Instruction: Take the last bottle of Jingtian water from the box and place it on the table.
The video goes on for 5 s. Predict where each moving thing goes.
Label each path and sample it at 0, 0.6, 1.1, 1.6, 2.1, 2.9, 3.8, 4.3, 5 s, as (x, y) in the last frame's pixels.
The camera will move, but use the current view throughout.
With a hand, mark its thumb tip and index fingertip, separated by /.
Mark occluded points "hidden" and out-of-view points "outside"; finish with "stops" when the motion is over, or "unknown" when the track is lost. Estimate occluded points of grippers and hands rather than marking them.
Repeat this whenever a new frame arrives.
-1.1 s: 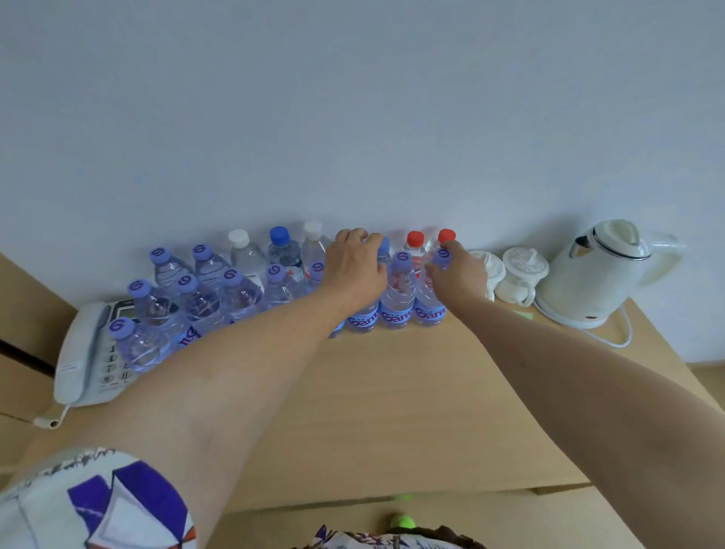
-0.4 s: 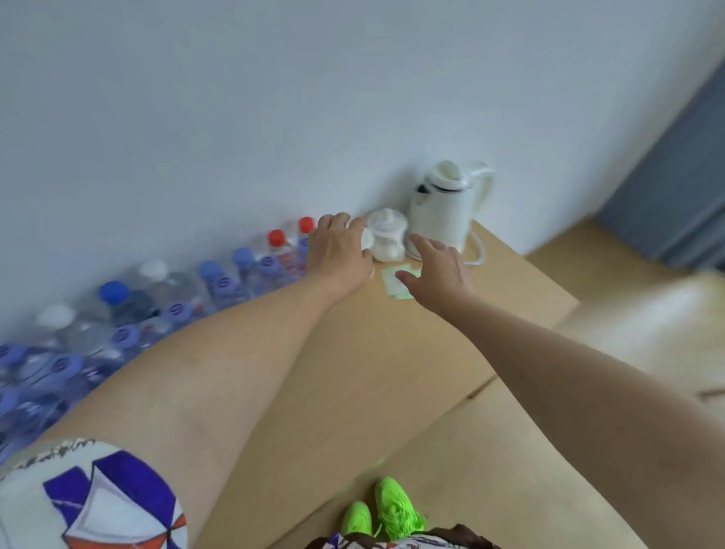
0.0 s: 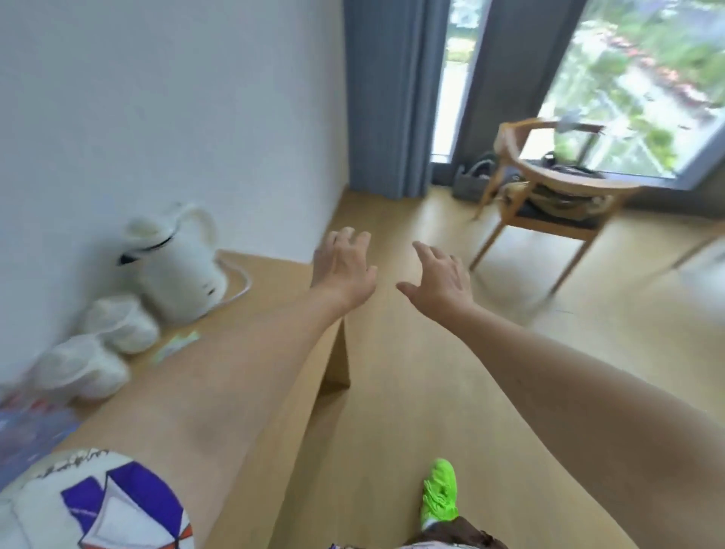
left hand: (373, 265)/(363, 236) (696, 199)/(693, 170) outside outside outside outside outside outside outside
right hand: (397, 281)/(417, 242) (698, 227)/outside outside outside outside outside outside outside outside

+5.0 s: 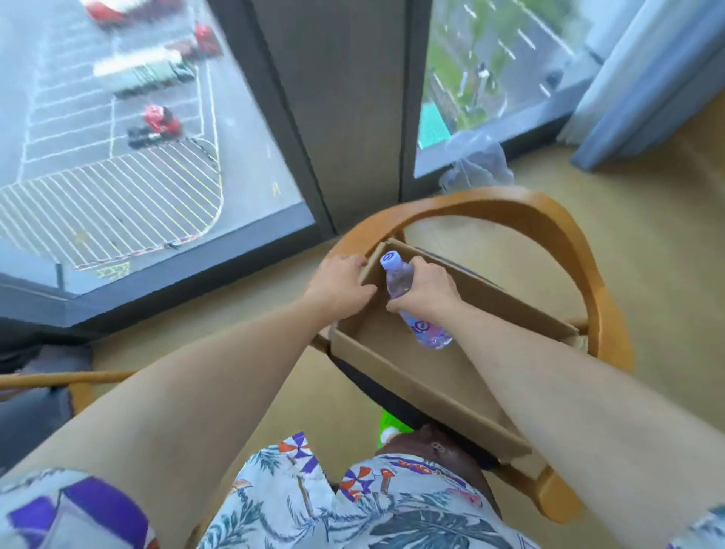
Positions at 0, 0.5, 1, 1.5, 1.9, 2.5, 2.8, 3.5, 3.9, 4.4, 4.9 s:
Ganten water bottle with purple cap: (417, 303) (95, 475) outside hidden hidden hidden hidden hidden hidden hidden hidden
left hand: (372, 286)/(364, 262) outside unknown
right hand: (387, 306)/(410, 283) (51, 508)/(67, 446) outside unknown

